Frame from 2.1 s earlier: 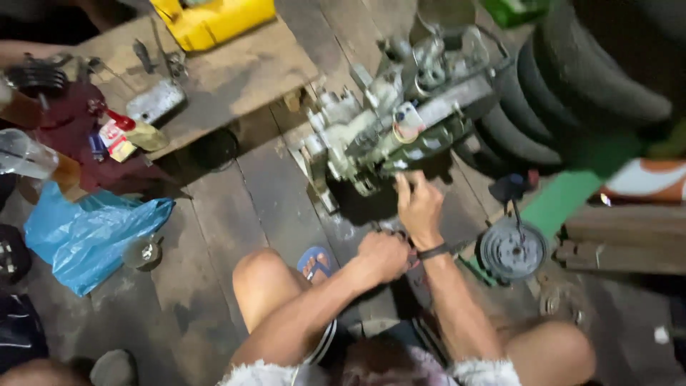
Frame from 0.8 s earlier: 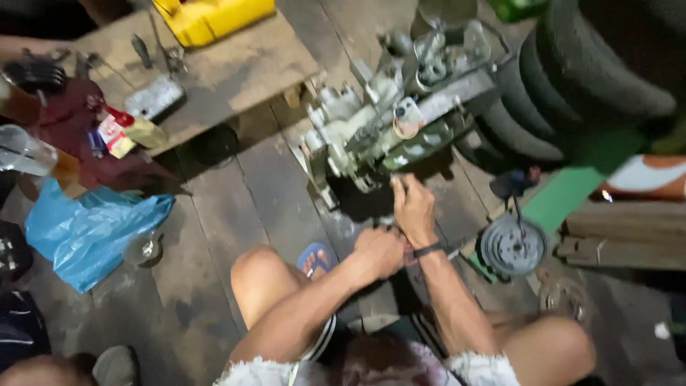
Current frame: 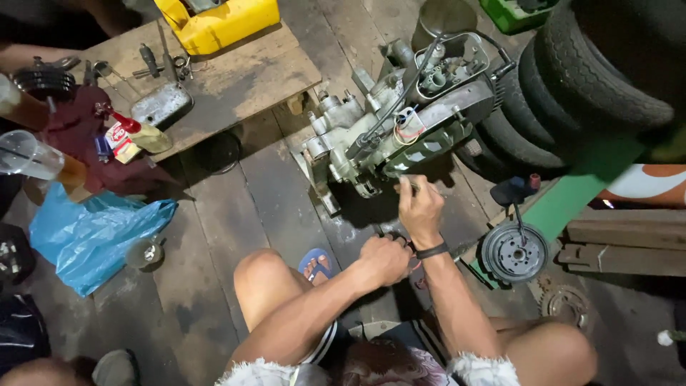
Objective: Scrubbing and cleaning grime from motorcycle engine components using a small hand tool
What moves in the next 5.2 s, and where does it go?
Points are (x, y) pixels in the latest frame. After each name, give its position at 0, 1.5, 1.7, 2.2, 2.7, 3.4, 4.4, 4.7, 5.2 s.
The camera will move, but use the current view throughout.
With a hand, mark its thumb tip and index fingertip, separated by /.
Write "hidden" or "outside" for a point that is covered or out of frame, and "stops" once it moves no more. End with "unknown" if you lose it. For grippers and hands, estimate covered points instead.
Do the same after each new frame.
small metal hand tool: (405, 181) (402, 186) (447, 186) (461, 175) (436, 165) (440, 161) (446, 148) (456, 141) (456, 146)
left hand: (405, 269)/(402, 254) (407, 272)/(402, 259) (406, 266)/(415, 250) (406, 264)/(413, 257) (398, 268)/(402, 256) (399, 270)/(400, 257) (408, 274)/(406, 261) (406, 276)/(409, 258) (408, 277)/(412, 257)
right hand: (403, 177)/(403, 185) (396, 185)/(399, 192) (450, 176)/(448, 188) (481, 189)/(479, 179) (451, 177)/(449, 176) (452, 175)/(452, 171) (454, 160)/(459, 160) (468, 155)/(474, 161) (466, 163)/(462, 169)

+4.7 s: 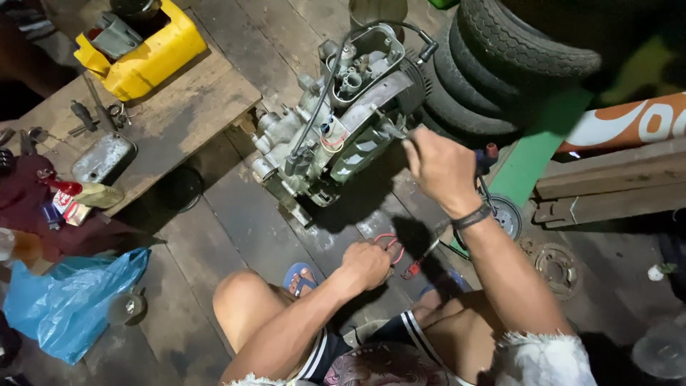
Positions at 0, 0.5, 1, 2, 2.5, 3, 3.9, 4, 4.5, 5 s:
small metal hand tool: (397, 133) (402, 137) (410, 137) (410, 152) (435, 142) (431, 152) (417, 155) (415, 154) (421, 152) (421, 151)
left hand: (387, 271)/(388, 252) (389, 273)/(391, 251) (389, 274)/(391, 254) (391, 230)/(384, 225) (369, 167)/(361, 167) (373, 168)/(370, 167) (394, 224)/(386, 213) (395, 227)/(387, 218) (363, 179)/(356, 175) (372, 168)/(365, 160)
right hand: (410, 144)/(418, 148) (415, 150)/(414, 157) (423, 159)/(425, 159) (420, 162)/(428, 155) (449, 155)/(449, 151) (443, 163)/(441, 162) (428, 163)/(429, 156) (427, 163)/(427, 156) (435, 161)/(436, 154) (431, 160)/(432, 153)

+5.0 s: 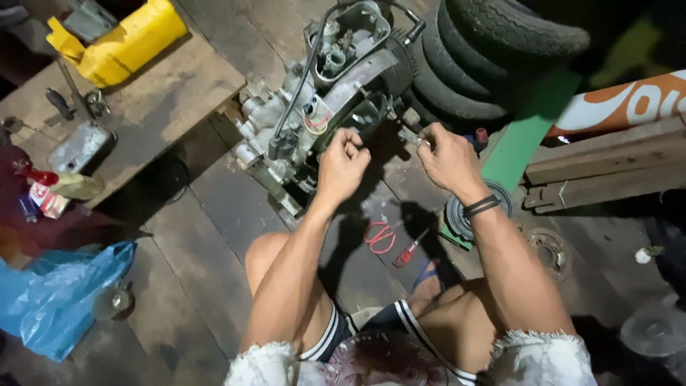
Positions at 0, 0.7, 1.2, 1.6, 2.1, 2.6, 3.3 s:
small metal hand tool: (413, 137) (392, 125) (391, 130) (395, 135) (388, 116) (388, 127) (383, 116)
left hand: (364, 155)/(357, 146) (376, 237)/(374, 222) (375, 232)/(371, 213) stops
right hand: (423, 146)/(424, 139) (397, 136)/(398, 126) (403, 138)/(412, 137) (407, 143)/(412, 139) (398, 129)/(400, 124) (392, 140)/(393, 124) (392, 124)/(400, 129)

